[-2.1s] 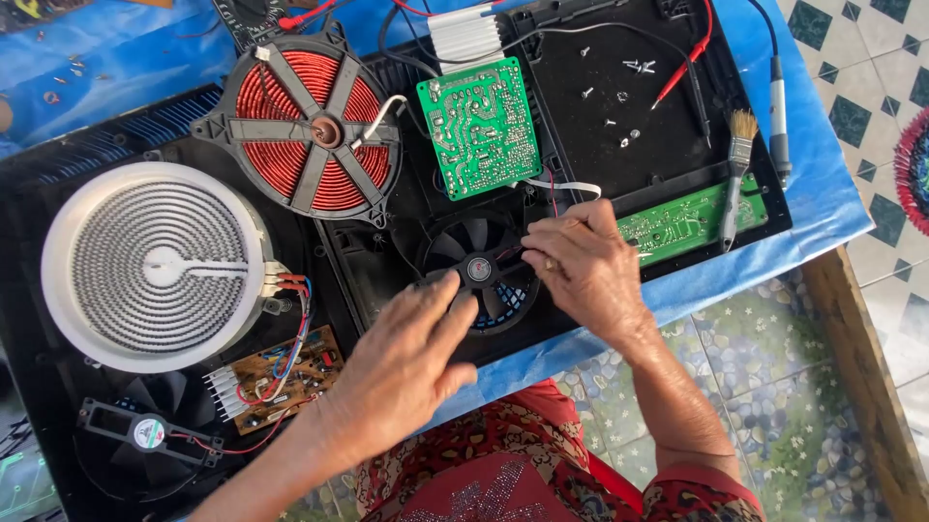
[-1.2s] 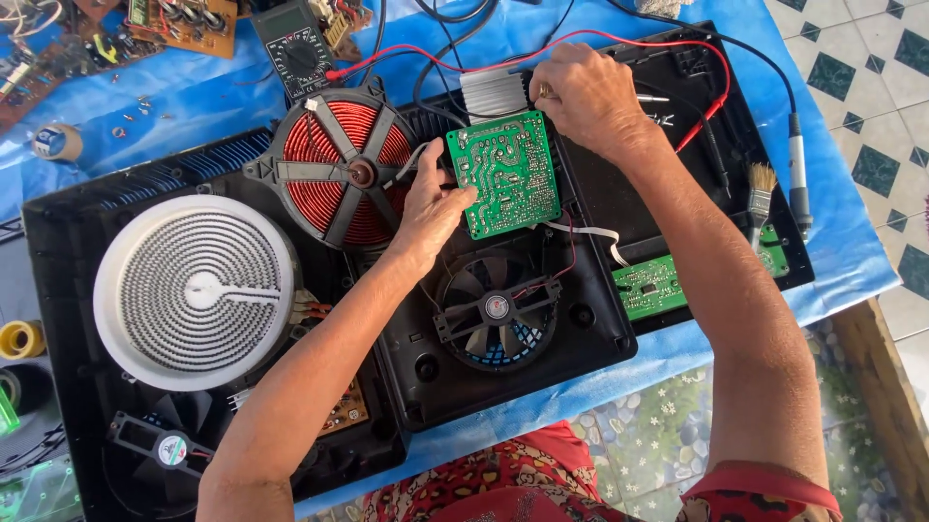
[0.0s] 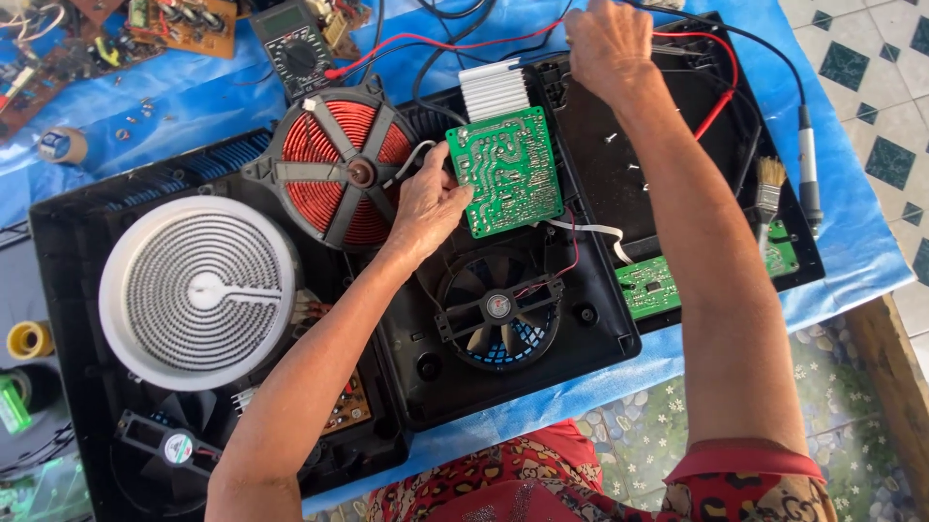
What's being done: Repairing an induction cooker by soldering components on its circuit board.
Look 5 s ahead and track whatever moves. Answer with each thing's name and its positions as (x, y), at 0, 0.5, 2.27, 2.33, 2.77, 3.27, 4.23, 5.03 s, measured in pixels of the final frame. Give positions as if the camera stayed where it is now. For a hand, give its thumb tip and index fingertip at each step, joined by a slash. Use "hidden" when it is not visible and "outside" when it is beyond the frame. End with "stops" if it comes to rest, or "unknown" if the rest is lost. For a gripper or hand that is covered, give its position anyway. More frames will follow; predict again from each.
square green circuit board with heatsink: (504, 164) (505, 163) (499, 125) (500, 126) (499, 138) (495, 152) (502, 160) (503, 157)
black multimeter test lead: (652, 49) (658, 71) (666, 70) stops
right hand: (575, 43)/(577, 31) (542, 53)/(550, 61) unknown

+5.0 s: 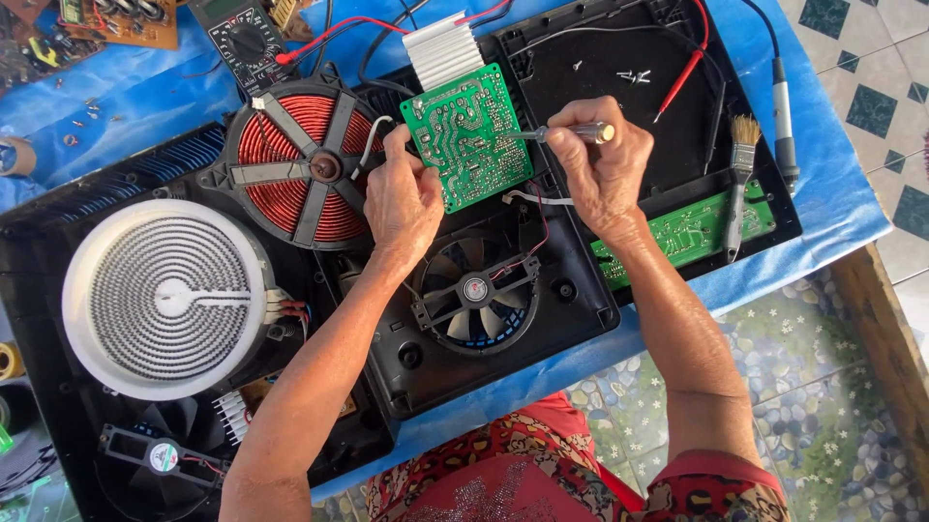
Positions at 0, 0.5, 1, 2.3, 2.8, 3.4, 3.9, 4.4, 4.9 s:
clear-handled tester screwdriver with brass cap: (563, 133) (568, 130) (571, 136) (562, 162) (562, 164) (565, 165) (565, 161) (563, 166) (570, 163)
left hand: (423, 175)/(409, 133) (430, 170)/(410, 136) (432, 171)/(412, 135) (434, 177)/(410, 135) (433, 174)/(404, 122) (426, 176)/(412, 98) (426, 182)/(418, 109) stops
right hand: (553, 126)/(558, 127) (569, 113)/(569, 128) (557, 130)/(562, 133) (538, 144)/(557, 156) (538, 145)/(557, 159) (542, 144)/(560, 161) (543, 142)/(561, 160) (539, 145)/(558, 162) (551, 139)/(565, 160)

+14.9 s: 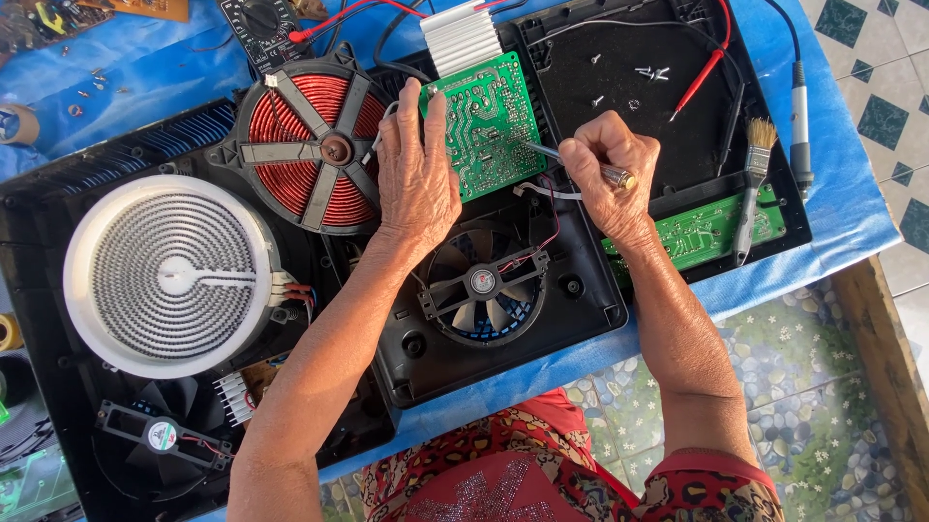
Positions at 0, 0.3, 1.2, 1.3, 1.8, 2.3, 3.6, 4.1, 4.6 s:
clear-handled tester screwdriver with brass cap: (578, 162) (579, 162) (572, 160) (572, 160) (572, 141) (583, 138) (596, 133) stops
left hand: (445, 167)/(440, 97) (446, 168)/(439, 98) (444, 166)/(440, 99) (446, 165)/(440, 98) (445, 148)/(441, 96) (448, 143)/(444, 99) (458, 151)/(448, 134) (446, 148)/(448, 120) (424, 148)/(430, 113)
right hand: (569, 140)/(581, 161) (570, 139)/(581, 161) (565, 138)/(577, 159) (563, 139)/(577, 159) (571, 134)/(572, 132) (576, 126)/(582, 136) (601, 118)/(616, 116) stops

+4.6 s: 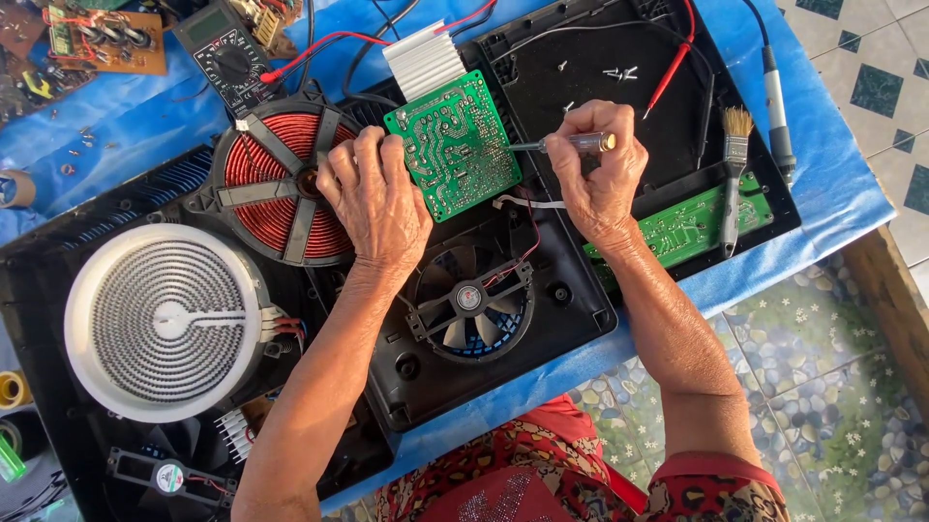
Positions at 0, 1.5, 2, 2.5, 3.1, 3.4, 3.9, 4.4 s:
left hand: (396, 176)/(396, 144) (398, 190)/(381, 116) (398, 190)/(381, 116) (397, 188)/(375, 111) (400, 189)/(380, 112) stops
right hand: (556, 135)/(574, 129) (541, 139)/(557, 132) (544, 138)/(555, 133) (546, 138)/(555, 135) (545, 139)/(554, 133) (545, 144)/(554, 139) (549, 139)/(553, 134) (557, 140)/(556, 145)

